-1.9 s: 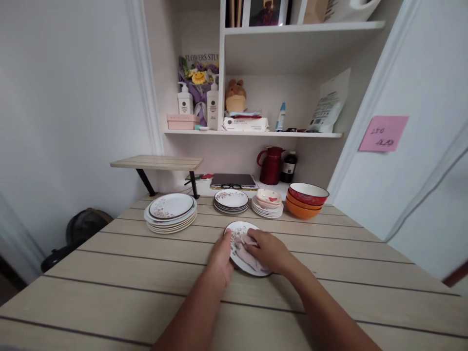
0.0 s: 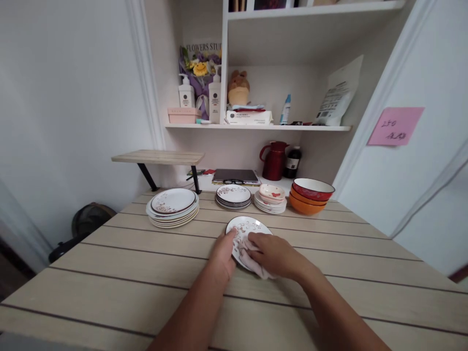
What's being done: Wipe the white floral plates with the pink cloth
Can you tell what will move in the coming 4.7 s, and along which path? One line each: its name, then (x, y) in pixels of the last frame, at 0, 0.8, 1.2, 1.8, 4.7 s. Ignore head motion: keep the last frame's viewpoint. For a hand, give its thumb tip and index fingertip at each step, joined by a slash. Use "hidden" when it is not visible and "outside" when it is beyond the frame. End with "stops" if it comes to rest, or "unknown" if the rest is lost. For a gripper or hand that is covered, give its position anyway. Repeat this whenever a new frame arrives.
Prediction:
pink cloth: (252, 256) (247, 250) (246, 252) (251, 248) (252, 222)
left hand: (240, 229)/(243, 228) (239, 228)/(243, 228) (238, 228)/(243, 227) (236, 229)/(241, 227) (232, 221)/(245, 225)
right hand: (252, 252)/(253, 252) (250, 247)/(249, 245) (248, 251)/(238, 236) (251, 244)/(251, 239) (262, 230)/(250, 223)

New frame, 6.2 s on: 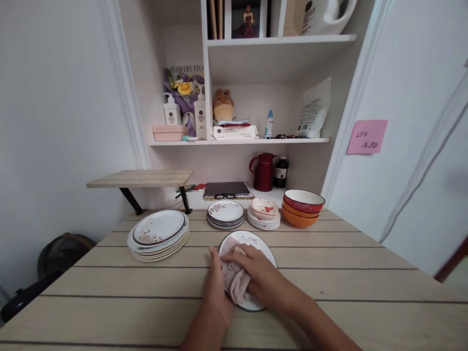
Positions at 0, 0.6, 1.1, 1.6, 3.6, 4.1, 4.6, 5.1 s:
pink cloth: (235, 274) (239, 282) (253, 262) (236, 269) (238, 260) (254, 281) (260, 281) (259, 254)
right hand: (251, 281)/(226, 263) (250, 291)/(239, 274) (264, 270)/(255, 257) (243, 279)/(235, 250) (249, 269)/(235, 253) (263, 289)/(253, 281) (271, 284)/(261, 278) (269, 264)/(260, 257)

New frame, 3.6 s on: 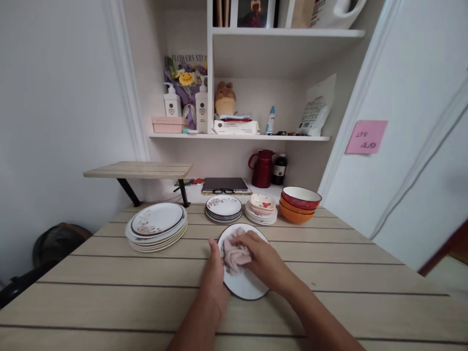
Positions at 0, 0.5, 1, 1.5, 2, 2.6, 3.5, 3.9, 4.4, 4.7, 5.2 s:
pink cloth: (236, 253) (251, 273) (257, 273) (256, 247) (248, 254) (233, 253) (239, 253) (242, 251) (244, 253) (245, 249) (244, 243)
right hand: (246, 261)/(233, 246) (259, 280)/(250, 273) (267, 276)/(257, 270) (266, 257)/(257, 250) (259, 261)/(248, 246) (239, 263)/(232, 261) (245, 261)/(236, 250) (245, 259)/(248, 223) (244, 255)/(252, 225) (242, 258)/(240, 243) (245, 249)/(242, 232)

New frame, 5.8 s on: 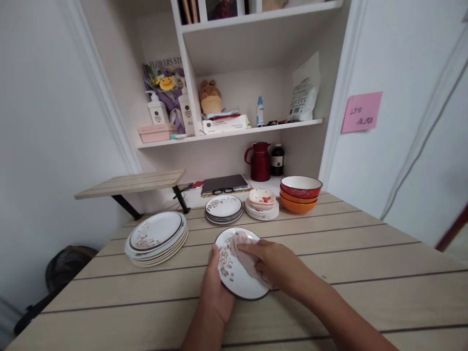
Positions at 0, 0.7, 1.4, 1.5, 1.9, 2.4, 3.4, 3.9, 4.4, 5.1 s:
pink cloth: (246, 253) (250, 252) (240, 294) (237, 287) (246, 244) (249, 293) (231, 256) (274, 285) (240, 243) (233, 272)
left hand: (223, 245)/(235, 239) (220, 243)/(238, 237) (211, 244)/(239, 243) (212, 244)/(239, 242) (217, 242)/(238, 236) (217, 242)/(240, 240) (217, 242)/(236, 236) (217, 244)/(239, 239) (216, 242)/(237, 235) (213, 244)/(238, 240)
right hand: (262, 267)/(238, 249) (257, 248)/(249, 237) (246, 291)/(225, 280) (245, 282)/(225, 271) (252, 244)/(241, 231) (258, 290)/(245, 282) (242, 259)/(226, 248) (273, 269)/(266, 262) (248, 247)/(234, 235) (239, 269)/(221, 256)

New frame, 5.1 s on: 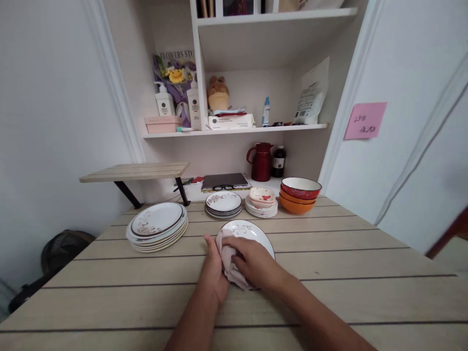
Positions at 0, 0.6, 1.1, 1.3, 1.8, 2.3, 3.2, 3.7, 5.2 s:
pink cloth: (231, 261) (265, 280) (248, 244) (248, 233) (237, 262) (250, 238) (269, 264) (233, 238) (244, 239)
right hand: (237, 258)/(221, 246) (269, 269)/(256, 262) (257, 242)/(247, 230) (256, 240)/(247, 227) (251, 270)/(230, 268) (256, 240)/(246, 227) (268, 266)/(260, 248) (239, 249)/(229, 225) (260, 222)/(251, 219)

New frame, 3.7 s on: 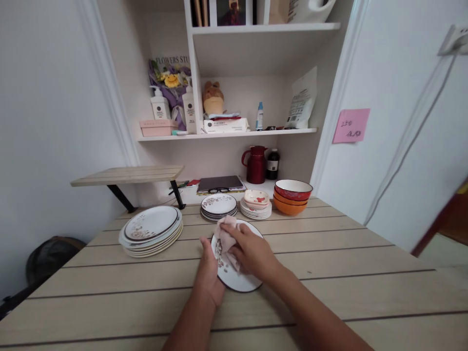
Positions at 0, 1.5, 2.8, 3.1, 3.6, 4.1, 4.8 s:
white floral plate with dark rim: (238, 256) (236, 260) (224, 245) (223, 250) (219, 249) (222, 249) (218, 251)
pink cloth: (227, 241) (238, 242) (223, 232) (226, 233) (232, 235) (223, 237) (233, 241)
left hand: (208, 235)/(230, 230) (214, 239)/(224, 230) (207, 242)/(196, 229) (212, 252)/(216, 225) (227, 249)/(225, 238) (222, 251)/(224, 240) (241, 255)/(246, 240)
right hand: (234, 252)/(223, 228) (254, 224)/(245, 222) (235, 259)/(225, 237) (235, 263)/(222, 239) (229, 245)/(222, 238) (238, 230)/(221, 233) (243, 228)/(220, 238)

